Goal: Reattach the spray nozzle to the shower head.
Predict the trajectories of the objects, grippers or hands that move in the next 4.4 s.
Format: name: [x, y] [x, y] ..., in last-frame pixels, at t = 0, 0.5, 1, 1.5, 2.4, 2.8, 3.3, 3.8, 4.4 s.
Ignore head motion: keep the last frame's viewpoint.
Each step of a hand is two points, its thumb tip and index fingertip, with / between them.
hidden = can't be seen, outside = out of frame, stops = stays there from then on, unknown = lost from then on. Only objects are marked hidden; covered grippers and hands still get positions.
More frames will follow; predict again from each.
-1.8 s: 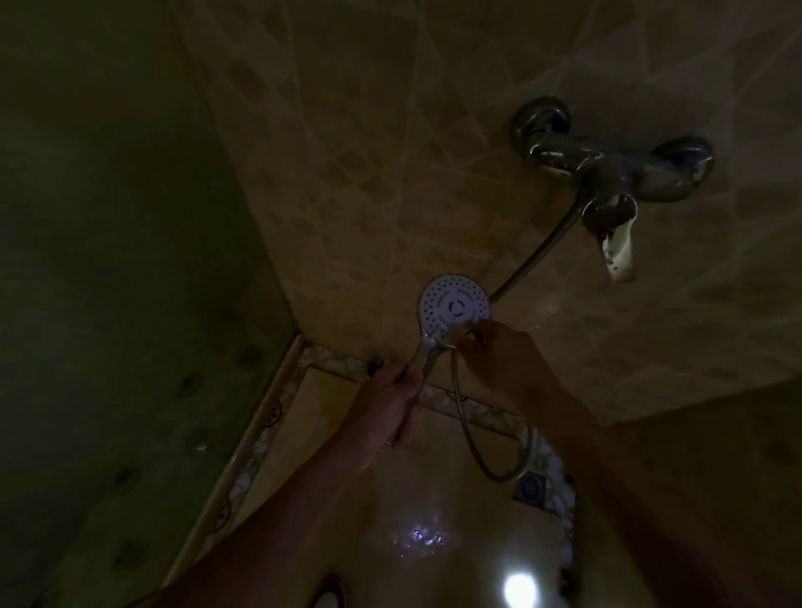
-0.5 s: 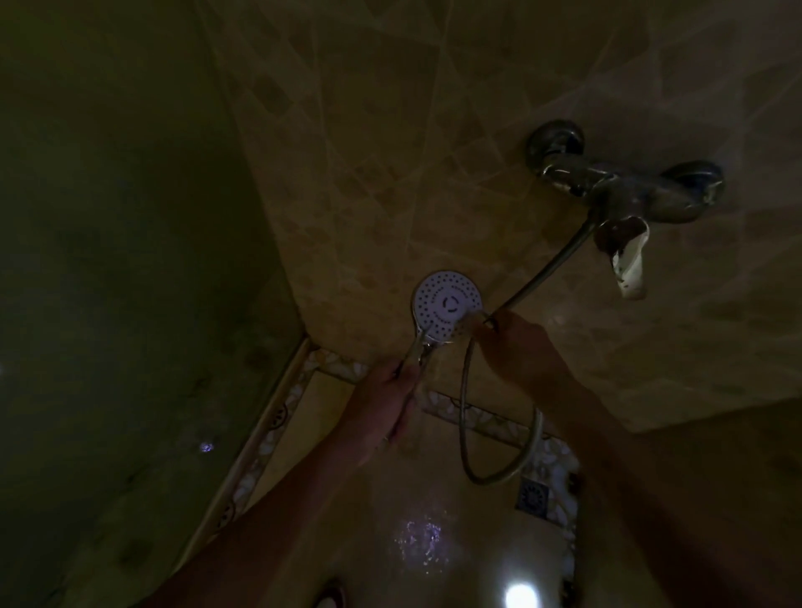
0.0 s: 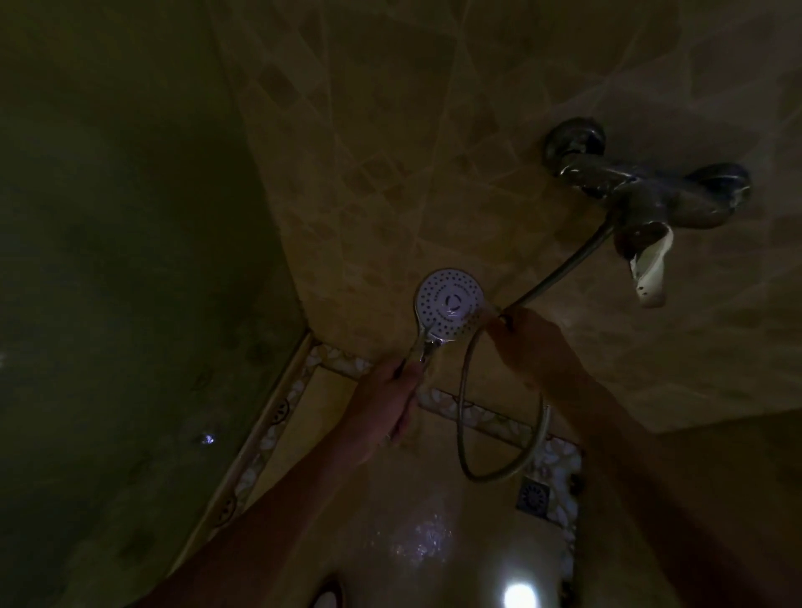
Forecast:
chrome handheld shower head: [435, 332] [425, 325] [424, 321] [425, 321] [429, 320] [436, 316] [452, 316] [445, 317] [442, 323]
flexible metal shower hose: [469, 474] [469, 463] [462, 455] [466, 446] [468, 448] [484, 446] [497, 444] [487, 449] [481, 459]
left hand: [421, 360]/[420, 386] [411, 353]/[411, 379] [410, 349]/[410, 376] [413, 348]/[412, 375] [418, 348]/[419, 371] [424, 343]/[425, 367] [437, 342]/[435, 368] [431, 344]/[430, 371] [426, 347]/[424, 377]
right hand: [486, 311]/[497, 333] [475, 305]/[489, 319] [471, 298]/[485, 315] [475, 287]/[490, 304] [467, 298]/[481, 308] [464, 312]/[475, 322] [485, 304]/[492, 310] [481, 298]/[491, 309] [492, 307]/[504, 318]

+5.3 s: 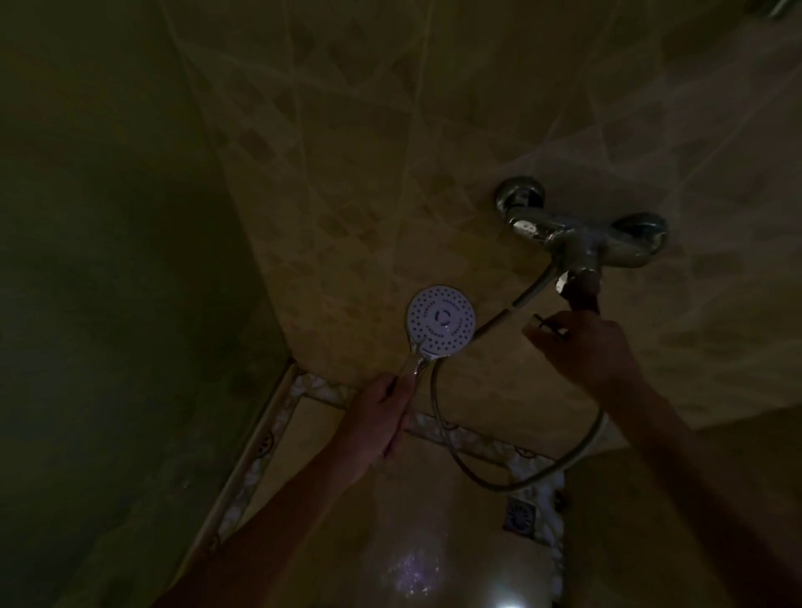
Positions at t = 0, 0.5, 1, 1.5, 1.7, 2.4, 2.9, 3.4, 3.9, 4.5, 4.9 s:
chrome handheld shower head: [426, 350] [453, 327] [570, 284] outside hidden hidden hidden hidden hidden hidden hidden
flexible metal shower hose: [491, 486] [540, 471] outside outside hidden hidden hidden hidden hidden hidden hidden
left hand: [413, 373]/[410, 403] [446, 359]/[446, 389] [552, 364]/[565, 379] outside unknown
right hand: [528, 323]/[537, 335] [533, 329]/[542, 341] [630, 373]/[659, 439] outside outside unknown

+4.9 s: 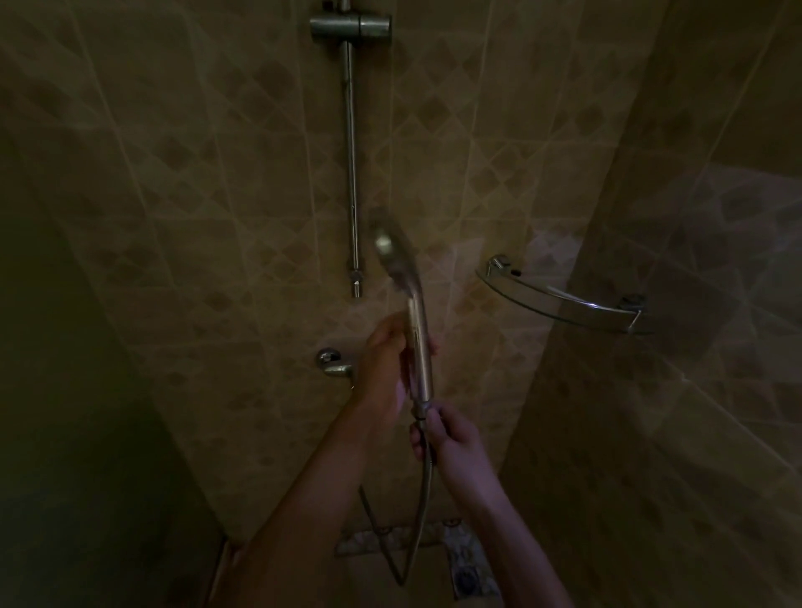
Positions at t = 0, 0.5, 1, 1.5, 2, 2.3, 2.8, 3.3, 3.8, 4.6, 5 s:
chrome handheld shower head: [412, 292] [407, 293] [410, 289] [424, 274] [430, 280] [436, 282] [436, 274] [436, 281] [448, 279] [455, 294] [475, 293]
flexible metal shower hose: [402, 582] [415, 581] [406, 589] [425, 570] [422, 565] [433, 565] [441, 558] [448, 563] [449, 567] [472, 572] [491, 575]
left hand: [405, 323]/[424, 321] [405, 325]/[417, 331] [436, 325]/[434, 321] [440, 305]/[437, 308] [427, 285]/[445, 300] [441, 315]/[448, 322] [454, 303]/[446, 310] [448, 291]/[451, 299] [450, 316]/[463, 306] [456, 313]/[474, 315] [478, 321]/[490, 315]
right hand: [426, 410]/[407, 413] [425, 407]/[406, 411] [429, 400]/[412, 401] [437, 389]/[417, 393] [449, 379]/[428, 389] [453, 383]/[433, 392] [458, 380]/[439, 390] [465, 377]/[445, 388] [471, 383]/[453, 395] [490, 393]/[473, 407] [501, 394]/[488, 410]

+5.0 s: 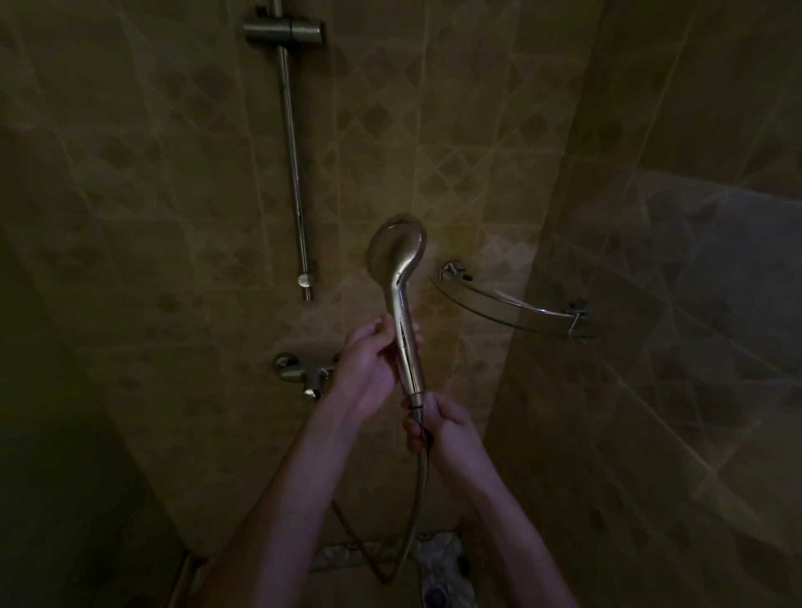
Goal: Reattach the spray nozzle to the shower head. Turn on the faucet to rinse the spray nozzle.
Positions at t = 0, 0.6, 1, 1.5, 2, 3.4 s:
chrome handheld shower head: [396, 292] [419, 290] [400, 292] [392, 312] [384, 329] [413, 423]
flexible metal shower hose: [387, 579] [409, 601] [426, 596] [416, 596] [409, 594] [303, 538]
left hand: [397, 319]/[413, 315] [430, 331]/[428, 324] [419, 340]/[437, 323] [408, 334]/[416, 324] [390, 339]/[399, 334] [309, 378]/[321, 394]
right hand: [419, 394]/[404, 410] [430, 405]/[417, 419] [433, 420]/[434, 430] [439, 418]/[436, 437] [425, 432]/[411, 453] [386, 446]/[379, 452]

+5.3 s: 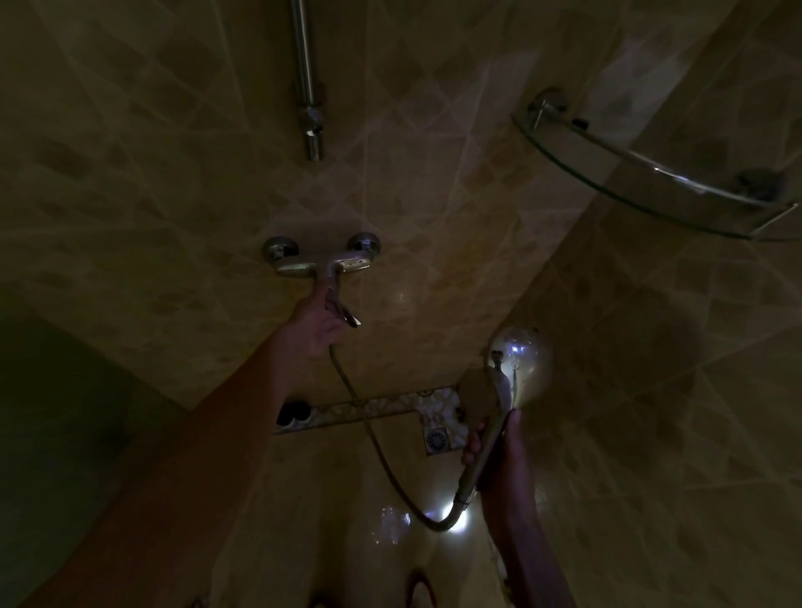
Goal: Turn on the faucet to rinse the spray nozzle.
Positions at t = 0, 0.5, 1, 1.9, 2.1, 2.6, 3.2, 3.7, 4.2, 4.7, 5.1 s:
chrome handheld shower head: hidden hidden [511, 400] [513, 397] [516, 397] [516, 394] [516, 389] stops
flexible metal shower hose: hidden hidden [380, 500] [384, 499] [384, 499] [397, 495] [387, 492] stops

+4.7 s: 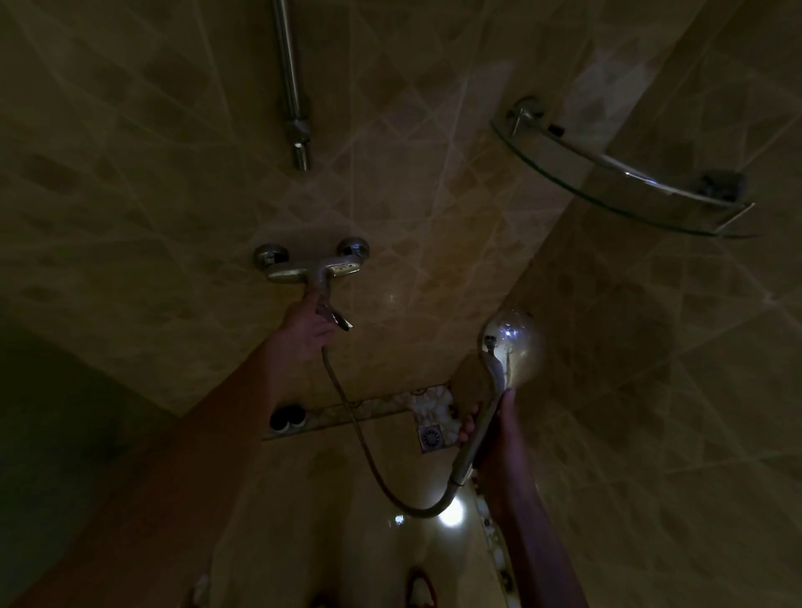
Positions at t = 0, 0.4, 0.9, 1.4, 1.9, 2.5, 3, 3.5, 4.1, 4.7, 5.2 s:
chrome handheld shower head: [503, 381] [503, 380] [498, 379] [497, 378] [493, 377] [491, 377] stops
flexible metal shower hose: [382, 486] [383, 486] [373, 486] [375, 484] [367, 483] [367, 482] [363, 480] [362, 476] [357, 474] stops
right hand: [508, 386]/[470, 413] [509, 384]/[469, 408] [502, 382]/[464, 408] [502, 381]/[465, 405] [498, 379]/[461, 398] [497, 380]/[460, 406] [496, 378]/[460, 404] [494, 374]/[458, 399] [490, 373]/[452, 395] [492, 377]/[452, 401] [491, 379]/[452, 405]

